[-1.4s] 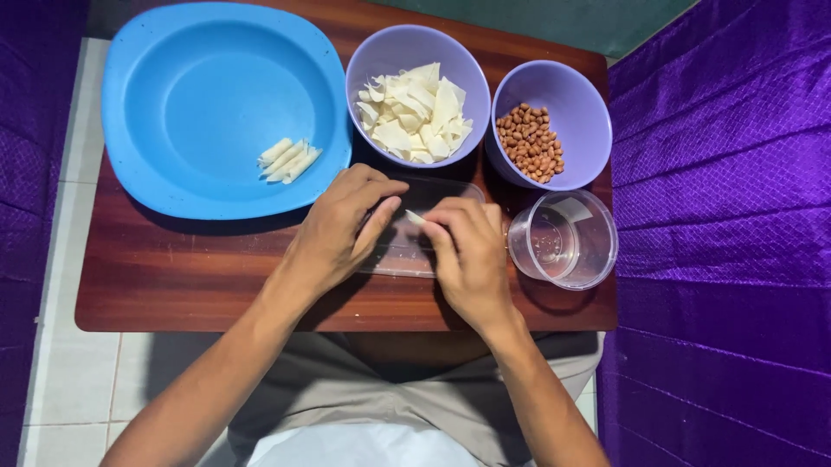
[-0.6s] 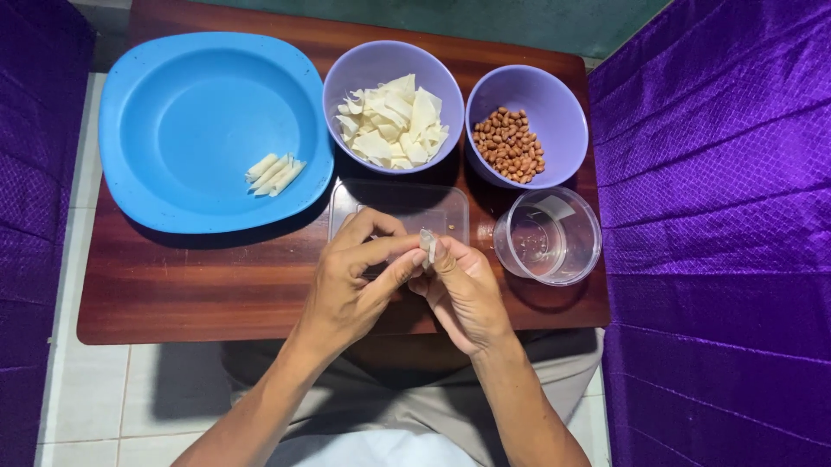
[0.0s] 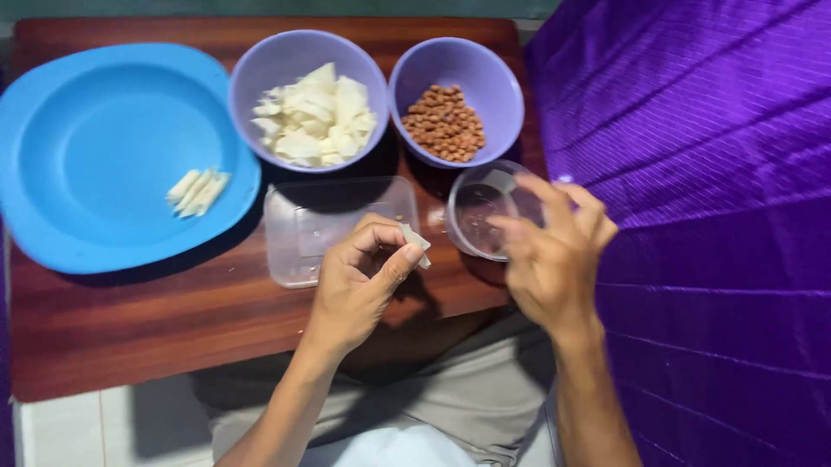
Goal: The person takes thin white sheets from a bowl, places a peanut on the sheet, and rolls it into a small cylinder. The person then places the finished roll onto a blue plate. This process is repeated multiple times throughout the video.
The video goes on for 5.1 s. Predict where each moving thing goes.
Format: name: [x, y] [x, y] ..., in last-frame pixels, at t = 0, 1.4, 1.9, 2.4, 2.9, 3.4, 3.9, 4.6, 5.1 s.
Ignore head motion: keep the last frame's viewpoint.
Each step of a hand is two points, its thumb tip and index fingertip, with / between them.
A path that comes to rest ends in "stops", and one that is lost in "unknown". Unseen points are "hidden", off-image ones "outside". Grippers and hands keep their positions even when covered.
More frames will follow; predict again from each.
small rolled white sheet: [415, 243] [446, 248] [432, 250] [416, 257] [395, 260] [351, 276] [237, 306] [171, 312] [119, 308]
left hand: [418, 257]/[415, 255] [442, 260]/[443, 255] [443, 269]/[436, 263] [428, 271]/[421, 264] [412, 277]/[408, 260] [368, 289]/[356, 272] [285, 314]/[273, 286] [227, 316]/[221, 297] [174, 318]/[166, 297]
right hand: [503, 225]/[488, 221] [495, 275]/[493, 236] [458, 297]/[500, 255] [455, 291]/[497, 253] [438, 295]/[469, 259] [410, 288]/[444, 238] [294, 302]/[295, 240] [243, 316]/[227, 239] [185, 305]/[175, 198]

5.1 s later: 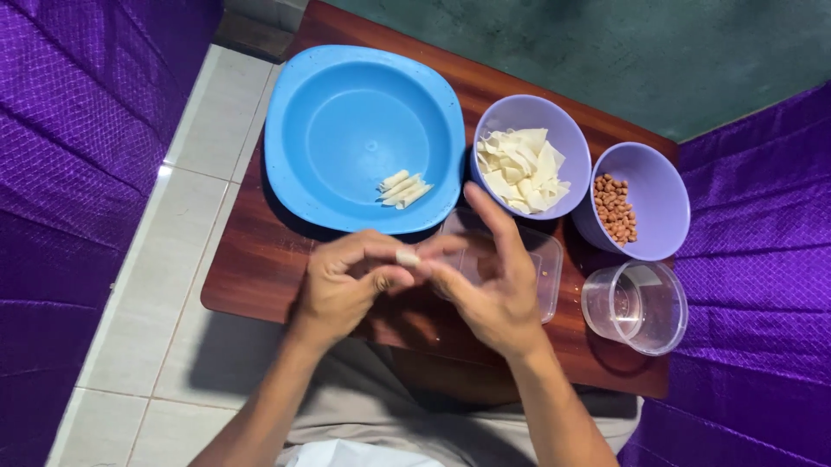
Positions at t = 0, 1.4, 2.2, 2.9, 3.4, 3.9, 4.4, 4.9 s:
small rolled white sheet: [408, 258] hidden hidden [470, 180] stops
left hand: [407, 279]/[410, 260] [439, 162]/[453, 129] [553, 159]/[564, 133] [535, 177]/[553, 135] [534, 172]/[549, 158] [529, 166]/[541, 157] [526, 172]/[543, 166] [522, 173]/[541, 160]
right hand: [427, 273]/[467, 191] [565, 148]/[584, 94] [555, 165]/[590, 104] [545, 182]/[576, 117] stops

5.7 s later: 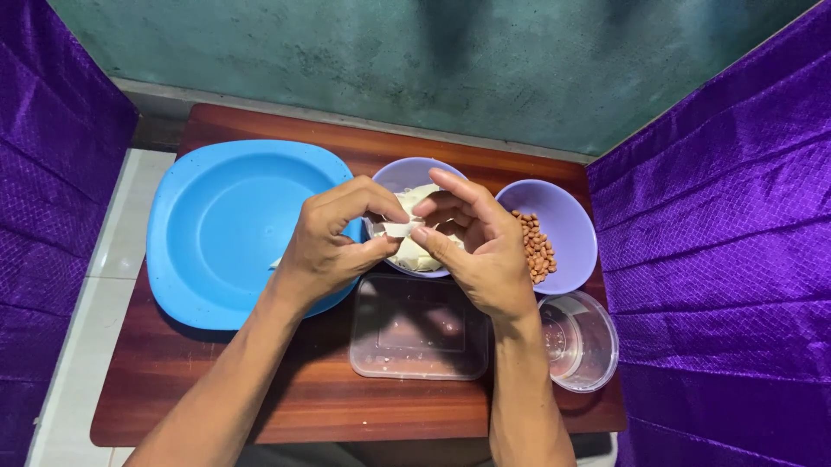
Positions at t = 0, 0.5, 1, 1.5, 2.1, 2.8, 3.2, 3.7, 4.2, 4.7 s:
thin white wrapper sheet: [399, 228] [394, 225] [399, 229] [407, 214] [441, 303] [424, 309] stops
left hand: [408, 233]/[406, 223] [405, 235]/[398, 220] [407, 240]/[398, 224] [393, 222]/[404, 205] [412, 249]/[423, 253] [413, 344]/[419, 321] [414, 340]/[418, 317] [408, 332]/[415, 319] [405, 323]/[408, 320] [405, 320]/[407, 312]
right hand: [410, 236]/[432, 169] [406, 232]/[428, 166] [416, 227]/[429, 170] [426, 220]/[455, 159] [460, 313]/[455, 263] [461, 328]/[459, 308] [459, 328]/[456, 312] [448, 330]/[442, 314] [445, 325]/[441, 302] [438, 315]/[434, 286]

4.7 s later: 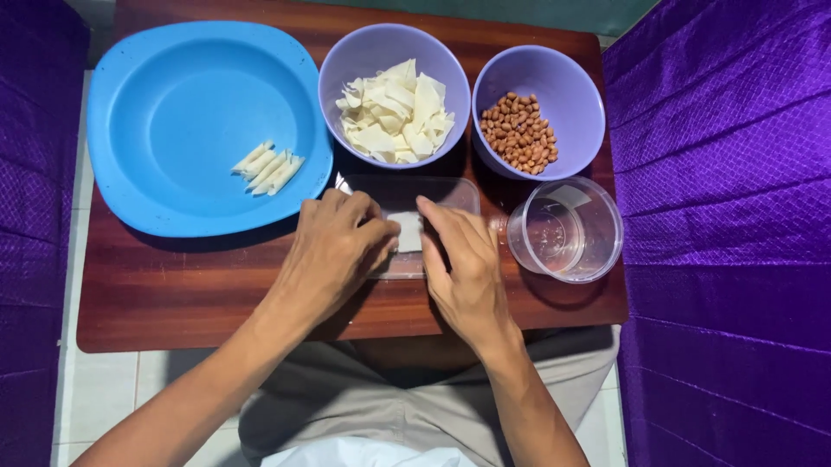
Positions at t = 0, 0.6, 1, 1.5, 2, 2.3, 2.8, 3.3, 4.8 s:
left hand: [388, 242]/[390, 234] [463, 232]/[469, 224] [475, 181]/[491, 165] [469, 180]/[487, 165] [468, 178]/[487, 164] [470, 177]/[489, 163] [470, 179]/[492, 164] [425, 237]/[439, 205] [408, 249]/[406, 243]
right hand: [422, 234]/[414, 201] [614, 224]/[621, 200] [546, 157]/[530, 154] [512, 141]/[510, 137] [532, 124]/[515, 109] [534, 137]/[526, 135] [504, 146]/[509, 142] [480, 236]/[472, 216] [415, 245]/[411, 239]

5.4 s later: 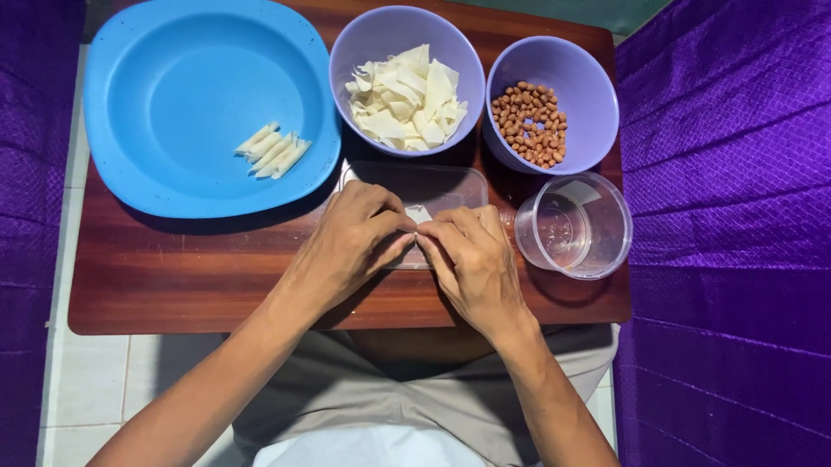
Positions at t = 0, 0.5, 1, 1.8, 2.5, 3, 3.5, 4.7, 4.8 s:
thin white wrapper sheet: [417, 218] [415, 216] [415, 215] [413, 212] [409, 212] [439, 226] [442, 240] [477, 224] [488, 226]
left hand: [411, 240]/[411, 230] [410, 236]/[410, 230] [409, 238]/[410, 230] [406, 229]/[408, 222] [407, 225]/[405, 214] [397, 216]/[418, 200] [433, 245]/[448, 227] [471, 245]/[477, 240] [483, 246]/[485, 240]
right hand: [419, 237]/[416, 232] [415, 231]/[413, 229] [415, 229]/[415, 226] [413, 225]/[415, 223] [411, 220]/[413, 217] [448, 223]/[430, 235] [445, 234]/[432, 239] [488, 248]/[499, 220] [516, 244]/[533, 218]

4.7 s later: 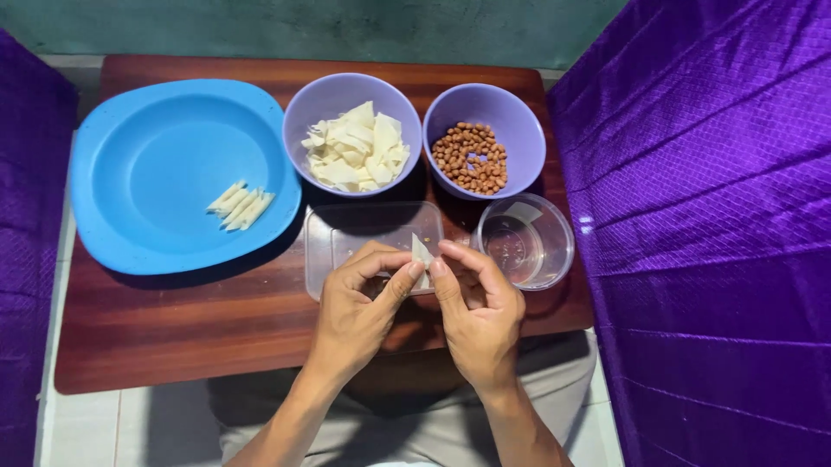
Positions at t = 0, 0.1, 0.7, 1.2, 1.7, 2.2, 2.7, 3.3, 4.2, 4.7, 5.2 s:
thin white wrapper sheet: [421, 253] [431, 254] [473, 252] [483, 258] [477, 253] [461, 263] [435, 265] [180, 204] [180, 204] hidden hidden
left hand: [418, 273]/[424, 267] [429, 273]/[432, 267] [474, 262]/[474, 265] [478, 269]/[483, 273] [478, 280]/[476, 272] [467, 285]/[460, 278] [444, 290]/[434, 276] [155, 203]/[154, 201] [178, 196]/[167, 160] [291, 115]/[308, 96] [292, 131]/[309, 118]
right hand: [434, 274]/[441, 247] [456, 268]/[467, 242] [571, 269]/[502, 251] [542, 286]/[514, 265] [508, 299]/[534, 249] [487, 309]/[523, 266] [468, 295]/[495, 246] [221, 208]/[186, 141] [259, 116]/[244, 92] [350, 199]/[340, 184] [350, 159]/[327, 132]

